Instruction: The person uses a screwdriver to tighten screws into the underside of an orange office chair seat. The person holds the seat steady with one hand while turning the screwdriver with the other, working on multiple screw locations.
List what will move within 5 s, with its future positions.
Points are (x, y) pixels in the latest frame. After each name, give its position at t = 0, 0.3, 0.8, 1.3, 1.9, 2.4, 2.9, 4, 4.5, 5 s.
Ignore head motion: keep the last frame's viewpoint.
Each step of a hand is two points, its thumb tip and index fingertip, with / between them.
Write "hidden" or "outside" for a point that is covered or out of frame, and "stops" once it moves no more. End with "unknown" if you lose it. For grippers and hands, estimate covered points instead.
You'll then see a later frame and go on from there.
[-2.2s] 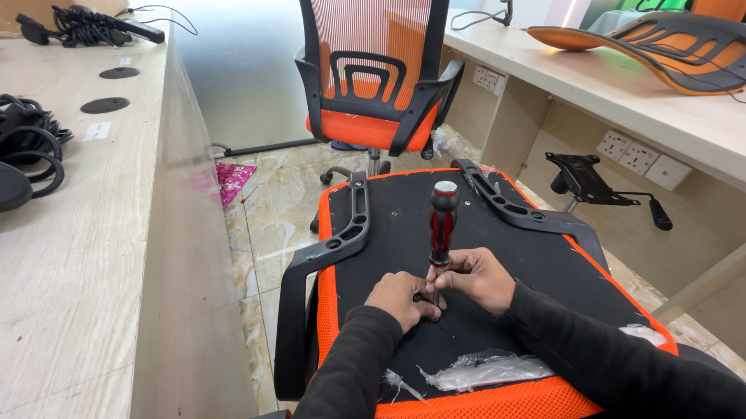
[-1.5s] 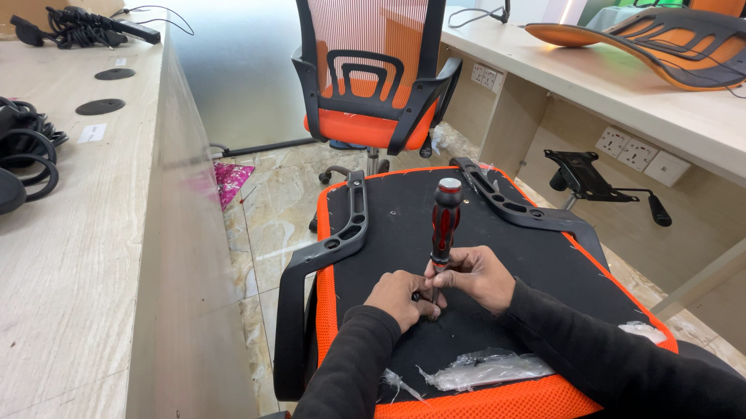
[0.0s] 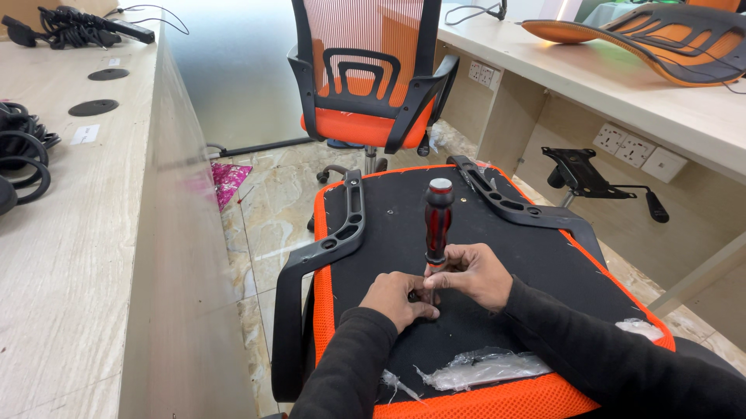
right hand: (433, 280)/(429, 274) (432, 281)/(427, 278) (431, 279)/(426, 279) (439, 274)/(428, 273) (436, 280)/(430, 280) (435, 281)/(430, 275) (435, 285)/(427, 282) (432, 291)/(427, 286) (431, 291)/(422, 290) (432, 290)/(429, 285)

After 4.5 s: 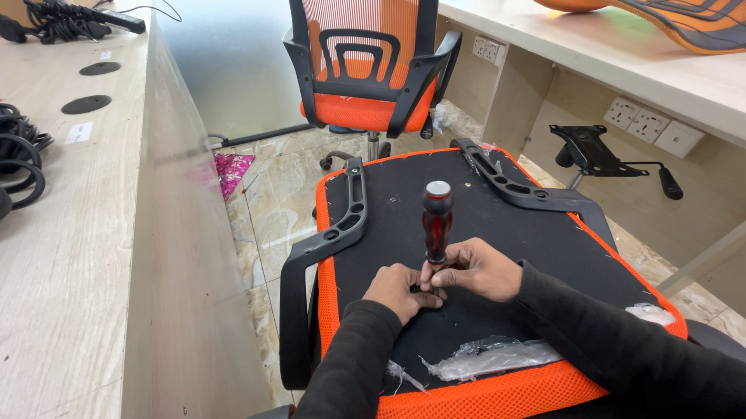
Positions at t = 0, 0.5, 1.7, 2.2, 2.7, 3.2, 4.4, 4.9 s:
red and black screwdriver: (436, 241) (440, 237) (433, 243) (437, 246) (436, 243) (434, 238) (552, 208) (573, 203)
left hand: (443, 301)/(443, 294) (441, 308)/(440, 294) (440, 304)/(440, 297) (444, 302)/(446, 295) (440, 305)/(437, 297) (438, 304)/(439, 298) (526, 241)/(533, 243) (526, 261)/(532, 248)
right hand: (437, 280)/(427, 280) (437, 279)/(434, 274) (438, 281)/(428, 277) (434, 283)/(429, 276) (433, 284)/(431, 276) (441, 271)/(424, 254) (564, 216)/(552, 210) (578, 219)/(558, 209)

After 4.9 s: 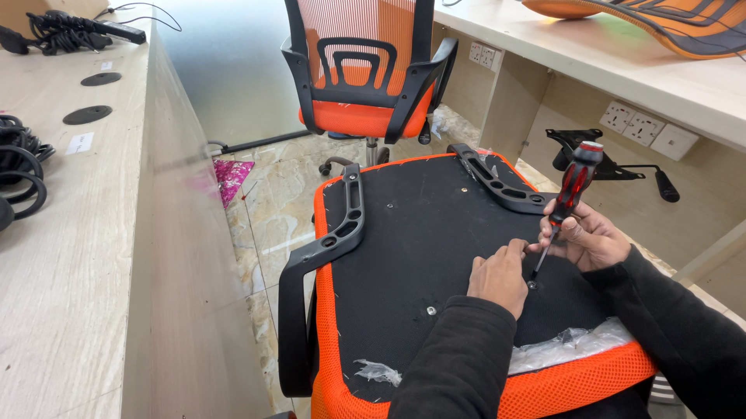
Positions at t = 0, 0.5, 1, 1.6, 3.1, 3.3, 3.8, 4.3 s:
red and black screwdriver: (564, 204) (560, 209) (561, 214) (557, 220) stops
left hand: (519, 262)/(524, 248) (524, 259)/(526, 253) (527, 267)/(531, 264) (543, 280)/(537, 273) (543, 287)/(531, 280) stops
right hand: (569, 219)/(550, 210) (565, 227)/(543, 219) (565, 234)/(544, 224) (568, 230)/(546, 226) (554, 240)/(539, 215) (561, 230)/(537, 222) (557, 235)/(543, 219) (571, 231)/(546, 210)

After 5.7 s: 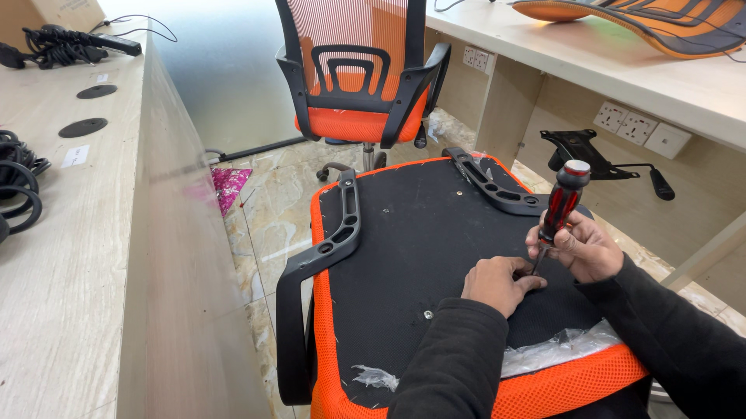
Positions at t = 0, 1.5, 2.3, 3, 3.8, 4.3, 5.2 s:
right hand: (562, 231)/(545, 221) (542, 254)/(537, 245) (538, 261)/(531, 253) (540, 255)/(538, 243) (542, 256)/(532, 251) (543, 252)/(535, 245) (539, 254)/(539, 242)

